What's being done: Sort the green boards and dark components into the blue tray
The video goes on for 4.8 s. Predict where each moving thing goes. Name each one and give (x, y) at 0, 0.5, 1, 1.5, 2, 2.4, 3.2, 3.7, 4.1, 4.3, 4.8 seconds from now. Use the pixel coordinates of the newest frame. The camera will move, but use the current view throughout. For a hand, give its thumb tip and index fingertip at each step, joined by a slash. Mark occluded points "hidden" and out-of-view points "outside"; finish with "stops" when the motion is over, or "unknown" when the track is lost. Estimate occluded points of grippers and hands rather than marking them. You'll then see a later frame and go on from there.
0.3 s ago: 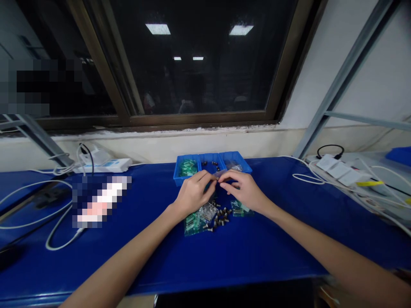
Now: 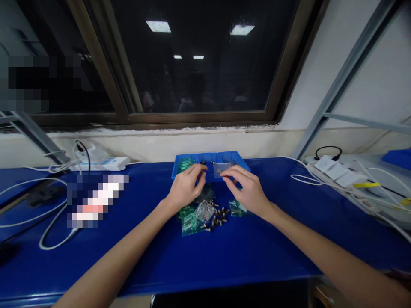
clear bag of small parts: (222, 169) (234, 164) stops
small bag with green boards: hidden (208, 193) (207, 193) (208, 193) (210, 189) (212, 191) (217, 188) (220, 186) (219, 187) (222, 185) (221, 181)
left hand: (206, 175)/(209, 172) (206, 179)/(209, 177) (202, 190)/(209, 190) (206, 187)/(211, 189) (214, 182)/(216, 182) (215, 184)/(218, 180) (219, 182)/(219, 183) (218, 182)/(218, 185) (216, 184)/(218, 186) (217, 185)/(219, 187) (218, 185)/(221, 180)
right hand: (227, 179)/(219, 177) (234, 168)/(231, 159) (219, 192)/(215, 193) (217, 193)/(215, 195) (221, 183)/(217, 184) (220, 184)/(216, 186) (223, 180)/(222, 182) (223, 183)/(222, 186) (221, 185)/(219, 187) (223, 184)/(222, 188) (224, 182)/(224, 185)

